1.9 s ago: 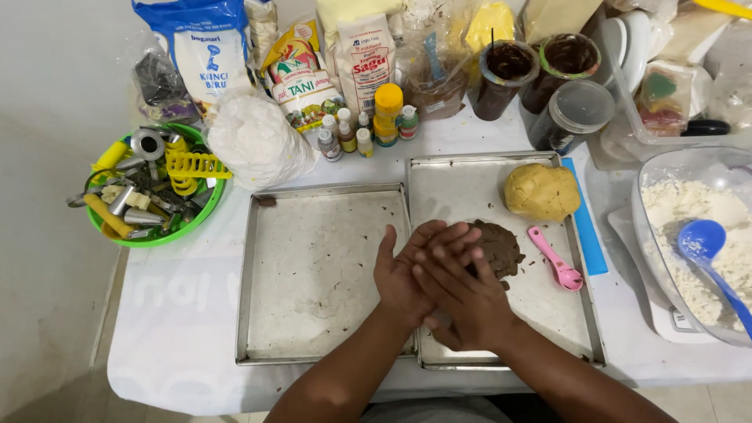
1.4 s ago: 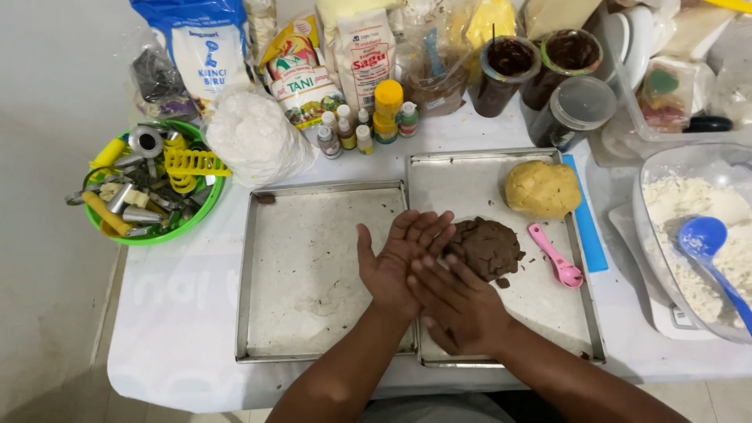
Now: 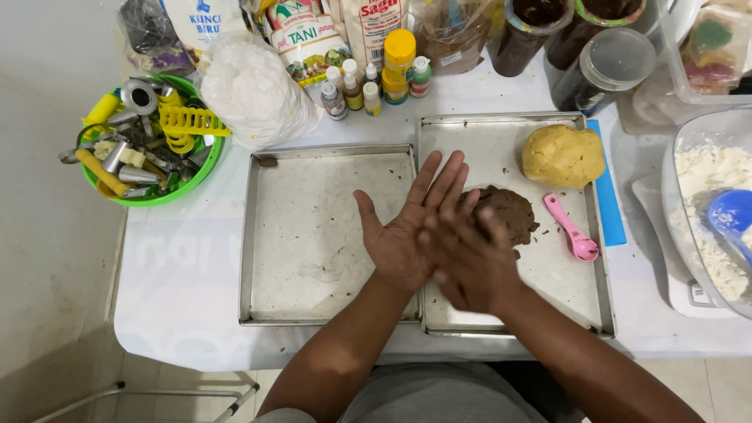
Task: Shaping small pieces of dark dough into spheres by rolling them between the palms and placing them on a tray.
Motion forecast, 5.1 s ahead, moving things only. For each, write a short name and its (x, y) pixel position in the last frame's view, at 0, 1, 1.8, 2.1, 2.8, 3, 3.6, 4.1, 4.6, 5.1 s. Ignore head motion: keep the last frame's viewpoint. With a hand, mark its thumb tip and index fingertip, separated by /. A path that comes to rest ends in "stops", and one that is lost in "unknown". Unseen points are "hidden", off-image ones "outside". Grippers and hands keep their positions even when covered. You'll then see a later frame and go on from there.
left hand: (355, 192)/(439, 152) (368, 188)/(448, 158) (382, 185)/(466, 168) (376, 188)/(457, 163) (377, 190)/(460, 167) (375, 188)/(452, 167) (421, 189)/(491, 193) (430, 189)/(495, 193) (407, 187)/(480, 181) (374, 187)/(452, 164)
right hand: (431, 272)/(419, 236) (436, 289)/(419, 237) (438, 255)/(445, 236) (438, 255)/(440, 242) (449, 261)/(453, 252) (459, 268)/(466, 267) (443, 264)/(444, 244) (446, 263)/(447, 243) (441, 267)/(444, 233) (430, 271)/(426, 226)

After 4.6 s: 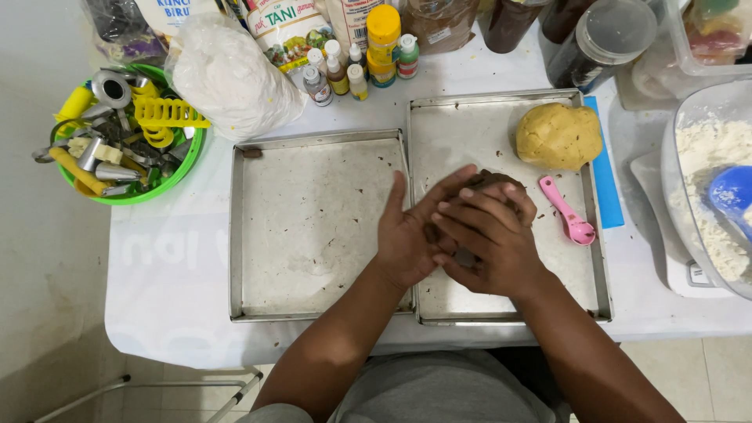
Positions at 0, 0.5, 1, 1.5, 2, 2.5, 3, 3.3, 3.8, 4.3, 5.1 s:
small dark dough piece: (431, 234) (415, 227) (399, 225) (399, 229) (399, 228) (401, 229) (398, 238) (378, 243) (361, 233) (269, 169) (251, 170)
left hand: (396, 173)/(471, 164) (361, 175)/(441, 148) (339, 179)/(411, 142) (343, 180)/(414, 145) (345, 179)/(414, 146) (350, 184)/(413, 157) (325, 190)/(413, 160) (303, 211)/(384, 161) (278, 233)/(324, 180) (244, 286)/(281, 250) (248, 277)/(295, 251)
right hand: (433, 255)/(434, 220) (422, 260)/(416, 213) (434, 268)/(421, 234) (436, 276)/(416, 244) (431, 274)/(414, 246) (469, 300)/(470, 291) unknown

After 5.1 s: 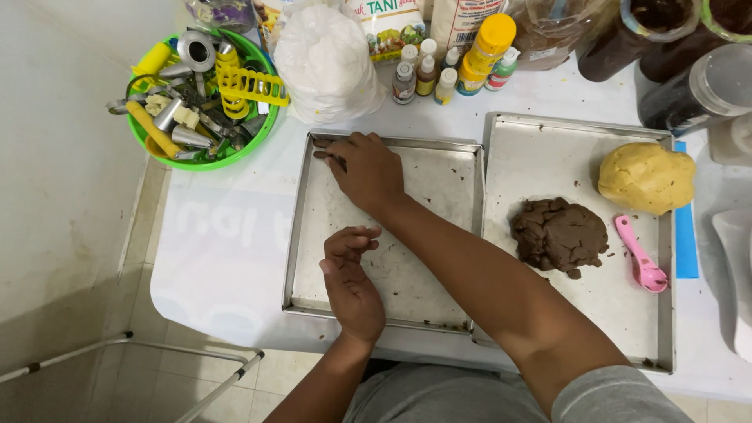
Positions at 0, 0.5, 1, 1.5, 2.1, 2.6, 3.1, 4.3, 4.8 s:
left hand: (319, 264)/(365, 245) (321, 264)/(371, 248) (320, 264)/(372, 249) (346, 261)/(387, 249) (533, 226)/(534, 227) (518, 221)/(518, 223) (525, 223)/(527, 224) (443, 188)/(531, 168) (429, 183)/(515, 155)
right hand: (330, 156)/(330, 153) (330, 159)/(331, 155) (327, 163)/(319, 156) (437, 206)/(426, 191) (593, 279)/(601, 264) (562, 292)/(567, 280) (547, 290)/(545, 278) (489, 293)/(483, 255) (510, 272)/(506, 236)

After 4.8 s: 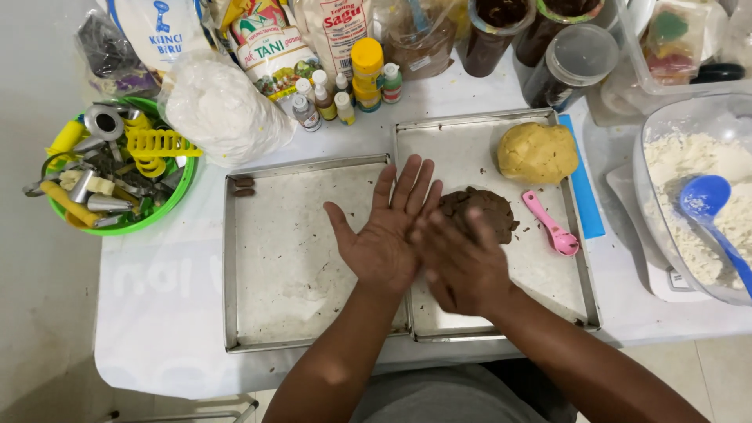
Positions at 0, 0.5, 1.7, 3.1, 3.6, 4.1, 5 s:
left hand: (326, 208)/(393, 166) (344, 204)/(417, 172) (348, 202)/(425, 168) (355, 200)/(431, 171) (402, 191)/(472, 184) (413, 201)/(472, 201) (335, 210)/(415, 164)
right hand: (422, 274)/(409, 241) (418, 291)/(398, 259) (426, 300)/(403, 259) (430, 276)/(419, 237) (434, 256)/(423, 234) (441, 261)/(448, 240) (427, 292)/(409, 254)

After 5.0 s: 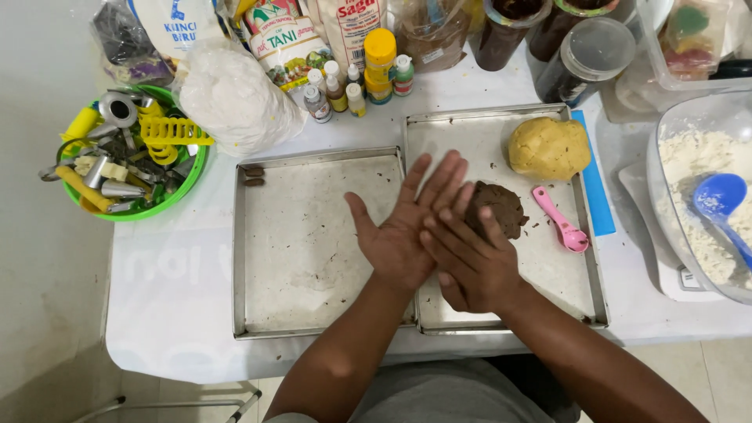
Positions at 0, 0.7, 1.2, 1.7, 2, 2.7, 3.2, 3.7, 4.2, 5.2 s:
left hand: (346, 196)/(427, 152) (351, 194)/(431, 155) (347, 195)/(425, 156) (343, 200)/(416, 161) (342, 198)/(414, 158) (351, 201)/(425, 165) (360, 195)/(436, 164) (348, 192)/(423, 158) (348, 193)/(423, 157) (354, 193)/(429, 160)
right hand: (435, 280)/(418, 242) (433, 276)/(414, 239) (441, 275)/(419, 243) (430, 286)/(407, 257) (436, 269)/(417, 238) (435, 283)/(418, 245) (422, 291)/(402, 259) (430, 279)/(415, 239) (440, 263)/(430, 220) (422, 299)/(400, 264)

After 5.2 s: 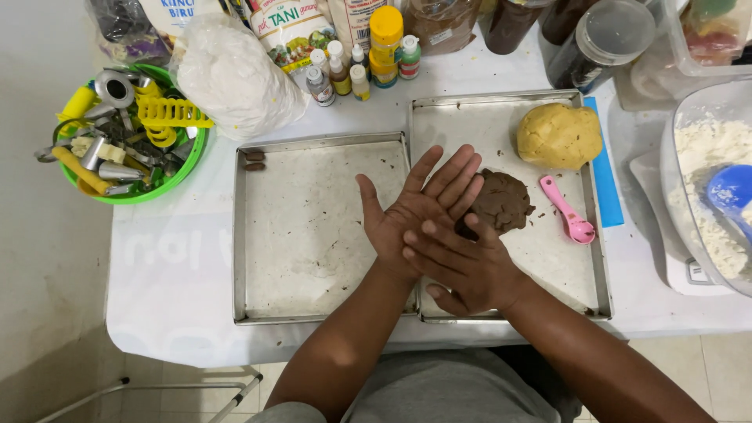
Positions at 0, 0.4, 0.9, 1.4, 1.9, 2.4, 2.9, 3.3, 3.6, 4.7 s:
small dark dough piece: hidden hidden hidden hidden (416, 233) (422, 229) (417, 236) (413, 242) (420, 250) (452, 252)
left hand: (359, 176)/(438, 143) (362, 177)/(440, 144) (354, 180)/(431, 142) (352, 180)/(429, 142) (349, 179)/(437, 142) (351, 178)/(440, 141) (355, 180)/(437, 145) (356, 179)/(440, 142) (372, 180)/(469, 156) (434, 201)/(456, 201)
right hand: (426, 284)/(404, 249) (426, 287)/(403, 253) (437, 260)/(428, 217) (436, 260)/(424, 221) (431, 266)/(419, 228) (435, 265)/(424, 224) (428, 273)/(410, 241) (435, 263)/(419, 234) (429, 261)/(418, 233) (447, 254)/(453, 236)

